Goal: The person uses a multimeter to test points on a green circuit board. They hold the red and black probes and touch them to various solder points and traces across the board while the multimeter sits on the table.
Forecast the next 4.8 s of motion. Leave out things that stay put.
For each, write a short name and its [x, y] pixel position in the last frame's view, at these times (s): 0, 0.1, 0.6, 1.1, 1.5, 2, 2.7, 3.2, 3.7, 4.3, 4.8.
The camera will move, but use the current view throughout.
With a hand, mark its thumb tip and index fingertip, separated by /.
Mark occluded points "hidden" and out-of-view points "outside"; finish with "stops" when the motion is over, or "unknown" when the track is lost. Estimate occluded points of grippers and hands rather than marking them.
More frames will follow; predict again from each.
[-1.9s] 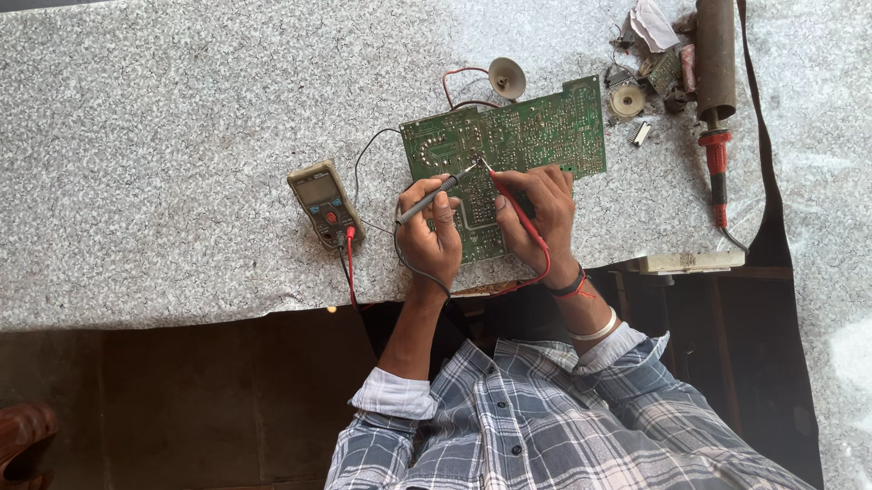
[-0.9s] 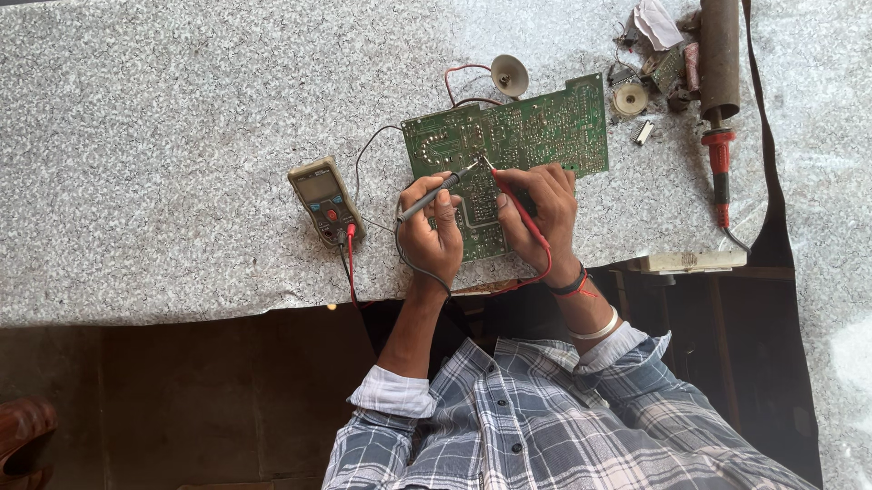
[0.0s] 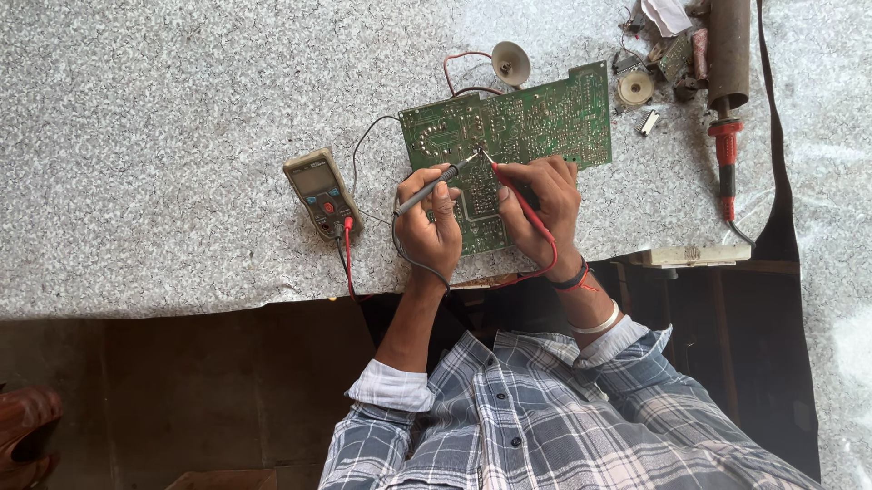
red multimeter probe: [520, 199] [521, 200] [520, 201] [520, 200] [521, 201] [521, 201] [520, 200] [520, 200] [524, 208] [520, 229] [523, 231]
right hand: [504, 193]/[501, 171] [504, 193]/[501, 171] [503, 193]/[501, 172] [503, 193]/[501, 172] [503, 194]/[502, 172] [503, 194]/[502, 172] [504, 194]/[501, 171] [505, 195]/[502, 172] [507, 196]/[504, 175] [496, 224]/[492, 203] [496, 224]/[491, 205]

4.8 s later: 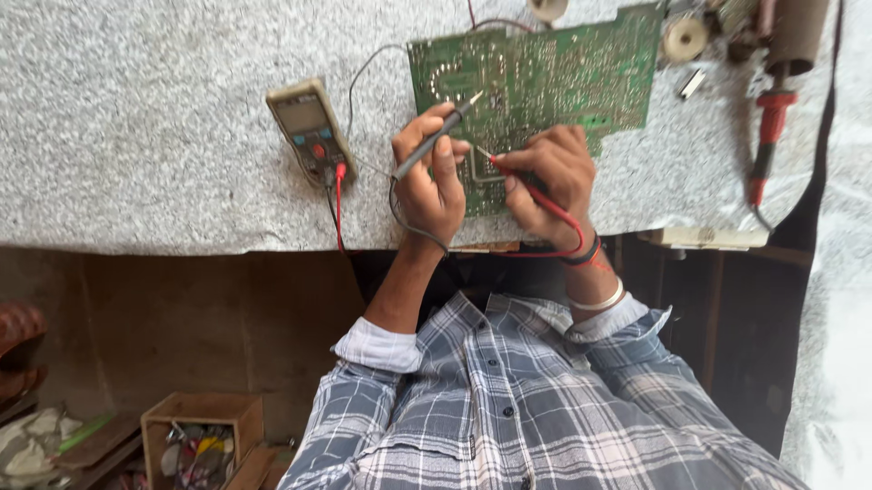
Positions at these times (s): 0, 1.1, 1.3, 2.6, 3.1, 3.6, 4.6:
red multimeter probe: [534, 193] [558, 161] [537, 129] [563, 121] [566, 129] [557, 130] [564, 133]
right hand: [506, 183]/[503, 161] [535, 142]/[530, 116] [514, 111]/[510, 84] [550, 98]/[548, 78] [551, 110]/[543, 96] [541, 110]/[532, 94] [549, 109]/[538, 94]

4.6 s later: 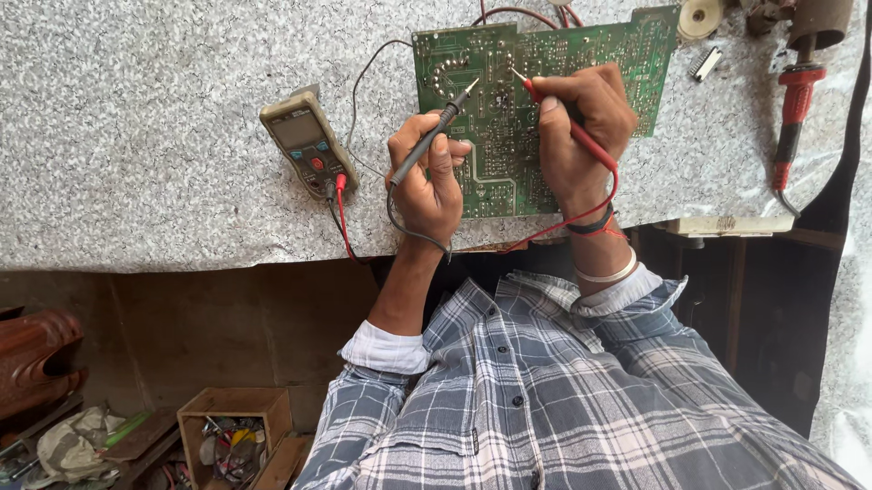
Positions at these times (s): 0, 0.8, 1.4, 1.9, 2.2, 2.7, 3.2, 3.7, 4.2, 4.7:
red multimeter probe: [571, 125] [570, 120] [570, 128] [570, 129] [569, 129] [561, 129] [567, 130] [562, 129] [559, 133] [552, 135]
right hand: [554, 100]/[542, 86] [556, 97]/[541, 83] [555, 103]/[537, 93] [553, 104]/[536, 95] [551, 101]/[537, 98] [528, 96]/[529, 87] [532, 96]/[532, 92] [530, 96]/[529, 94] [523, 101]/[525, 96] [520, 105]/[520, 102]

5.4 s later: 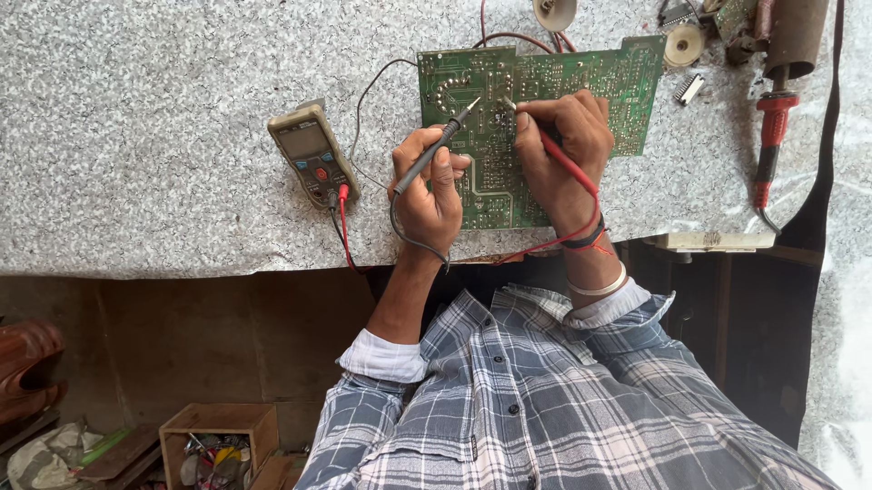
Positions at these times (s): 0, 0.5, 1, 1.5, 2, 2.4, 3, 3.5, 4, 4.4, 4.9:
red multimeter probe: [555, 150] [556, 148] [556, 144] [568, 118] [571, 132] [565, 134] [565, 135] [565, 141] [566, 140] [566, 140] [570, 122]
right hand: [525, 117]/[525, 114] [526, 116]/[528, 117] [524, 114]/[524, 110] [544, 99]/[553, 91] [545, 110]/[547, 113] [541, 112]/[546, 115] [544, 113]/[547, 118] [545, 119]/[550, 124] [548, 115]/[550, 119] [544, 116]/[545, 118] [554, 106]/[558, 90]

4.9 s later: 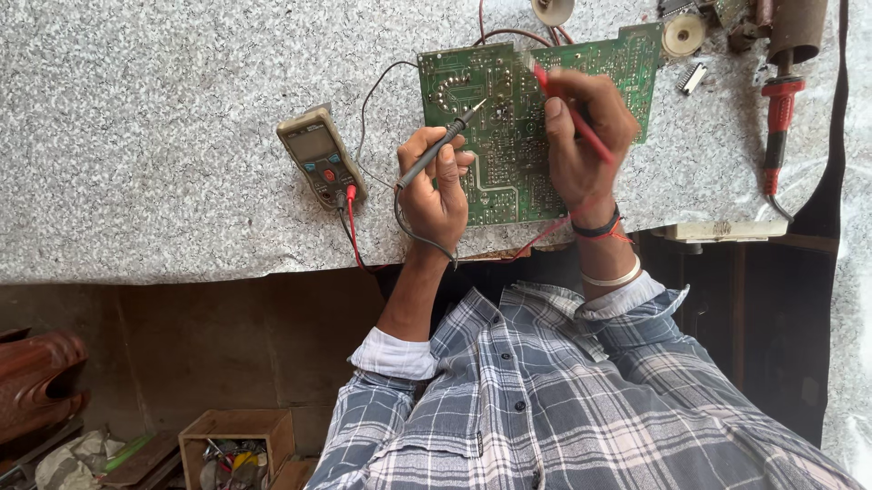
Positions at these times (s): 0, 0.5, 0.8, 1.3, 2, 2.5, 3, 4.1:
red multimeter probe: [572, 116] [569, 138] [568, 138] [566, 136] stops
right hand: [555, 100]/[559, 84] [543, 118]/[538, 102] [542, 113]/[536, 98] [540, 110]/[533, 99] [540, 114]/[531, 101] [540, 112]/[532, 102] [532, 111]/[528, 96] [535, 107]/[527, 95]

